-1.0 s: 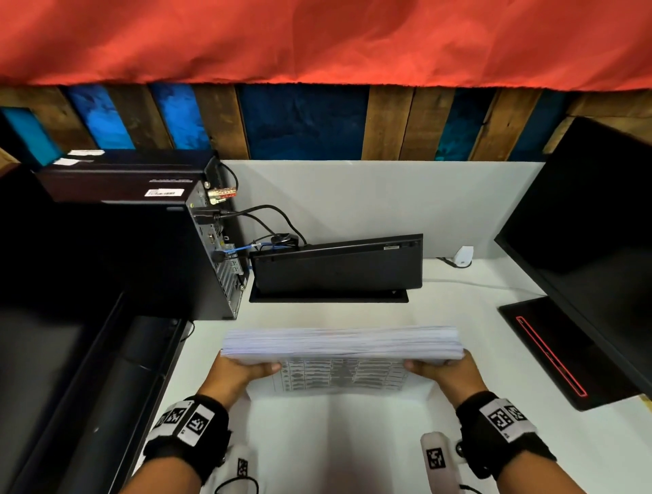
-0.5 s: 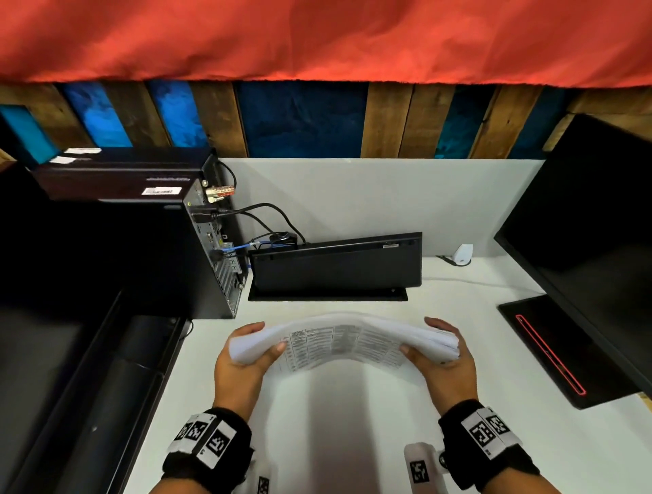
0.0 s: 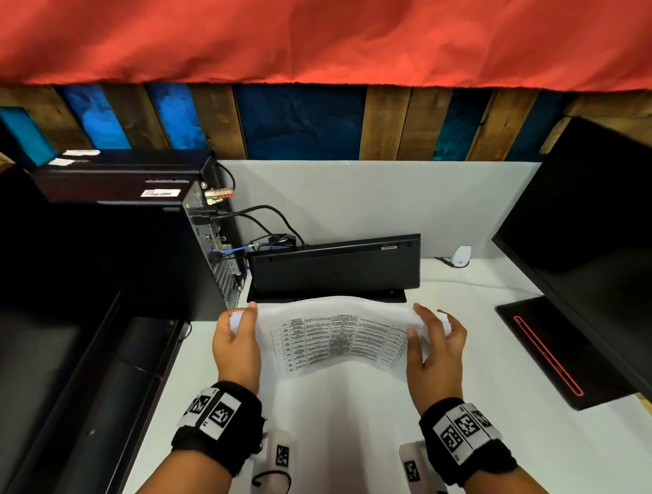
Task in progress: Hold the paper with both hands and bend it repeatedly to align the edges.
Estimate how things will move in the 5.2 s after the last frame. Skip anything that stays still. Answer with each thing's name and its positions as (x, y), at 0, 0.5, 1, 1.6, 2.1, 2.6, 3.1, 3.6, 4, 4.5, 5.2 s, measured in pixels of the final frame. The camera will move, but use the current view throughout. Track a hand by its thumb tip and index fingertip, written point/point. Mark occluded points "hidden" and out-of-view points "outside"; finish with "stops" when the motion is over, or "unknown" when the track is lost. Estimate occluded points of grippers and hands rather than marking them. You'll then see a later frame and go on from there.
left hand: (252, 303)/(255, 312) (250, 303)/(258, 312) (263, 303)/(260, 305) (256, 303)/(250, 297) (281, 349)/(273, 328) (280, 349)/(272, 327) (287, 337)/(268, 315) (246, 311)/(255, 312) (244, 311)/(232, 306) (241, 309)/(248, 309) (289, 338)/(260, 314)
right hand: (412, 330)/(413, 306) (416, 328)/(409, 309) (414, 339)/(415, 313) (418, 339)/(415, 317) (418, 331)/(431, 319) (394, 347)/(407, 331) (406, 333)/(444, 299) (403, 339)/(423, 307) (392, 346)/(419, 303) (389, 348)/(421, 303) (412, 335)/(425, 317)

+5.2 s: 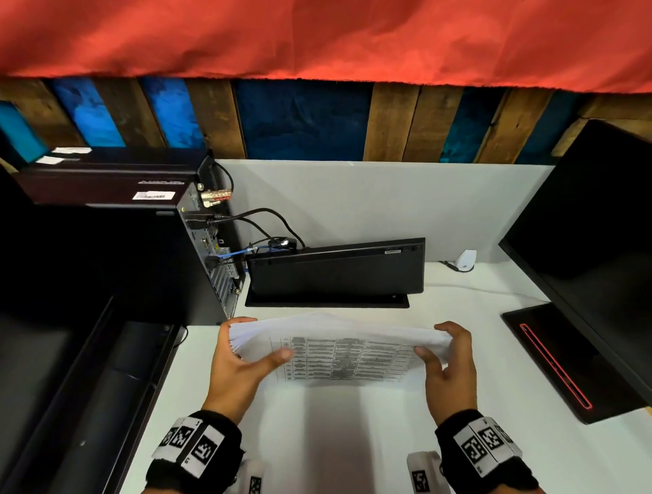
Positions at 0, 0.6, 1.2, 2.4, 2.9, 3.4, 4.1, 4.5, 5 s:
stack of printed white paper: (339, 350) (346, 336) (342, 377) (351, 337) (352, 340) (353, 332) (351, 332) (357, 321) (443, 394)
left hand: (289, 350)/(258, 324) (278, 357)/(275, 337) (282, 391)/(276, 366) (297, 319)/(225, 247) (300, 337)/(297, 306) (292, 330)/(278, 290) (282, 322)/(277, 285) (291, 343)/(295, 351) (397, 388)/(396, 395)
right hand: (417, 347)/(433, 330) (402, 360)/(410, 347) (400, 390)/(413, 364) (395, 336)/(406, 314) (395, 346)/(403, 325) (407, 327)/(444, 290) (408, 324)/(456, 282) (412, 343)/(408, 325) (497, 387)/(500, 391)

